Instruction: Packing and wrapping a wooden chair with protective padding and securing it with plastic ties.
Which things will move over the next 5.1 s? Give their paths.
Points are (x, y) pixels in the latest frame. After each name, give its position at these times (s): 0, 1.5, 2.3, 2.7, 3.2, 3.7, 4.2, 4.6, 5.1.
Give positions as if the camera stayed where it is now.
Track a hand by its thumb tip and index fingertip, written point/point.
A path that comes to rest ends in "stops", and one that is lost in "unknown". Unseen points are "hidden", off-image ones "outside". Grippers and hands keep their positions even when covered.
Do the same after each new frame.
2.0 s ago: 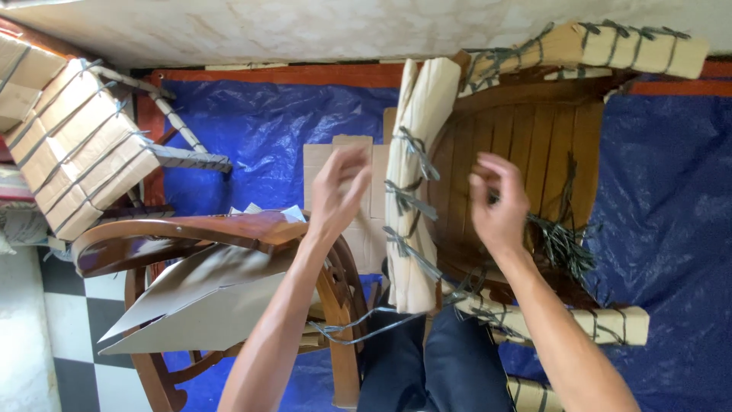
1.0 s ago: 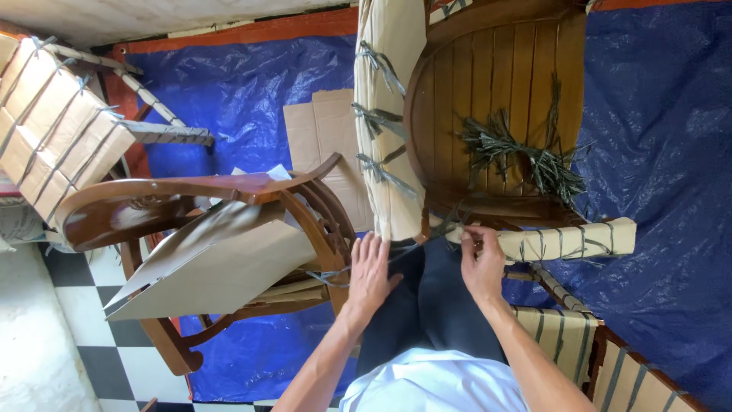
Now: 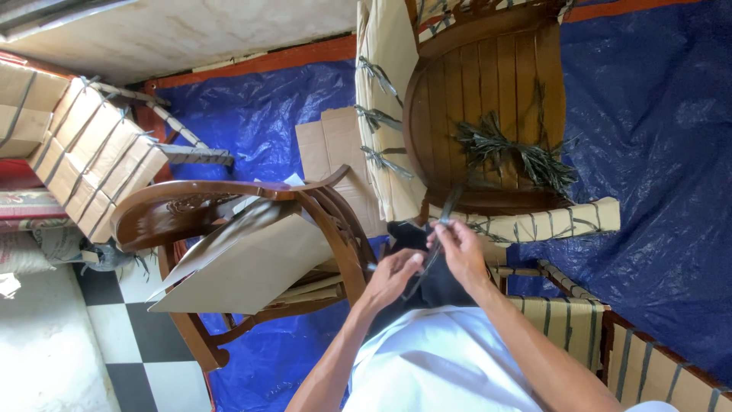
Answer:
dark grey plastic tie strip: (432, 250) (729, 144) (408, 161) (387, 176) (396, 176) (382, 161) (381, 183) (383, 189) (378, 191)
dark grey plastic tie strip: hidden (494, 114) (455, 98) stops
left hand: (419, 258)/(423, 255) (502, 162)/(487, 146) (359, 189)/(363, 186) (339, 241)/(344, 241) (322, 249)/(331, 252) (330, 197)/(337, 195) (331, 210)/(329, 202) (368, 201)/(370, 187) (392, 190)/(393, 180)
right hand: (440, 227)/(432, 226) outside (410, 159)/(416, 164) (389, 172)/(389, 173) (398, 170)/(398, 167) (443, 162)/(439, 156) (448, 177)/(439, 171) (410, 192)/(397, 183) (381, 193)/(377, 188)

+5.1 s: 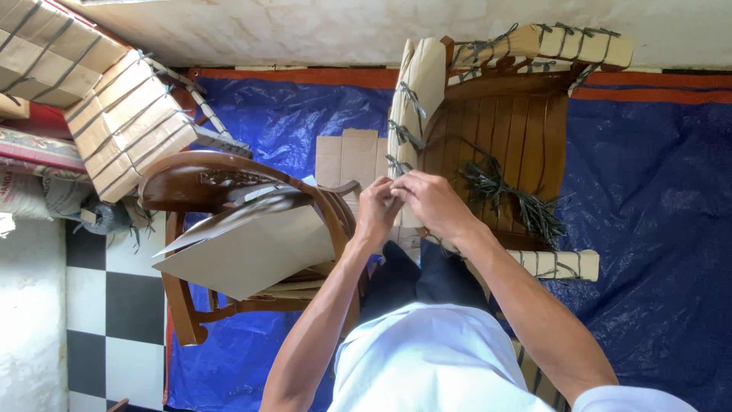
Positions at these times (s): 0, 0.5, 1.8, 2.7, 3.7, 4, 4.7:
left hand: (403, 197)/(406, 188) (397, 190)/(398, 181) (392, 176)/(393, 200) (370, 192)/(375, 192) (393, 194)/(400, 184) (403, 196)/(401, 187) (397, 187)/(400, 192)
right hand: (395, 192)/(392, 188) (418, 191)/(411, 183) (404, 197)/(402, 193) (430, 199)/(428, 197) (403, 195)/(402, 194) (404, 197)/(404, 192) (409, 194)/(411, 190)

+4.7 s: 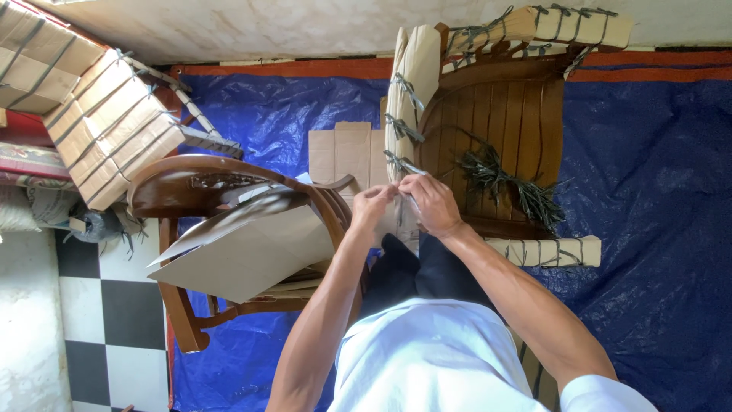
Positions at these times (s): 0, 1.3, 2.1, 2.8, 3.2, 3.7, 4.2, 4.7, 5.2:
dark grey plastic tie strip: (398, 193) (404, 164) stops
dark grey plastic tie strip: (464, 133) (430, 143) (487, 69) (424, 98) (423, 105) (398, 70) (408, 54) (405, 44) (405, 27)
left hand: (392, 185)/(396, 190) (367, 236)/(373, 237) (361, 160)/(364, 161) (373, 106)/(373, 108) (369, 101)/(371, 104) (320, 78)/(324, 82) (356, 64)/(359, 56) (393, 46)/(390, 40) (403, 43)/(399, 30)
right hand: (405, 192)/(406, 189) (467, 181)/(469, 182) (511, 68)/(511, 64) (419, 115)/(420, 122) (424, 122)/(426, 122) (473, 104)/(473, 103) (459, 90)/(452, 85) (422, 64)/(418, 61) (410, 42)/(406, 38)

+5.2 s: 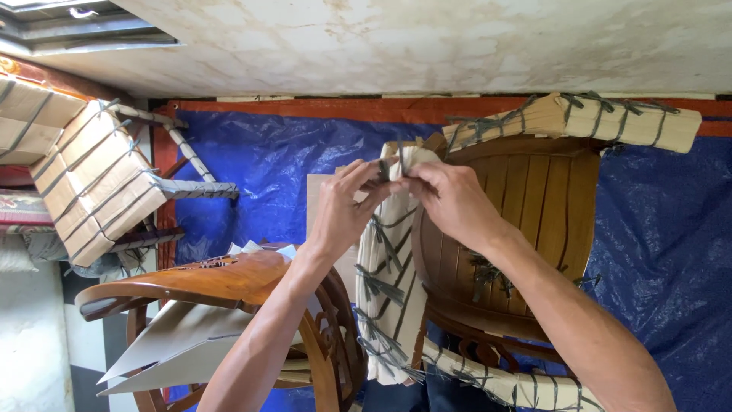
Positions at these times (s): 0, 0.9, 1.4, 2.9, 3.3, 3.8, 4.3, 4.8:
left hand: (394, 188)/(389, 167) (385, 179)/(377, 165) (404, 177)/(397, 168) (397, 190)/(396, 171) (393, 180)/(387, 170) (390, 184)/(392, 172) (359, 155)/(361, 159) (366, 158)/(372, 164)
right hand: (404, 184)/(399, 175) (406, 184)/(403, 177) (397, 193)/(401, 189) (401, 179)/(412, 172) (400, 185)/(401, 172) (403, 183)/(405, 176) (439, 196)/(437, 200) (415, 188)/(411, 179)

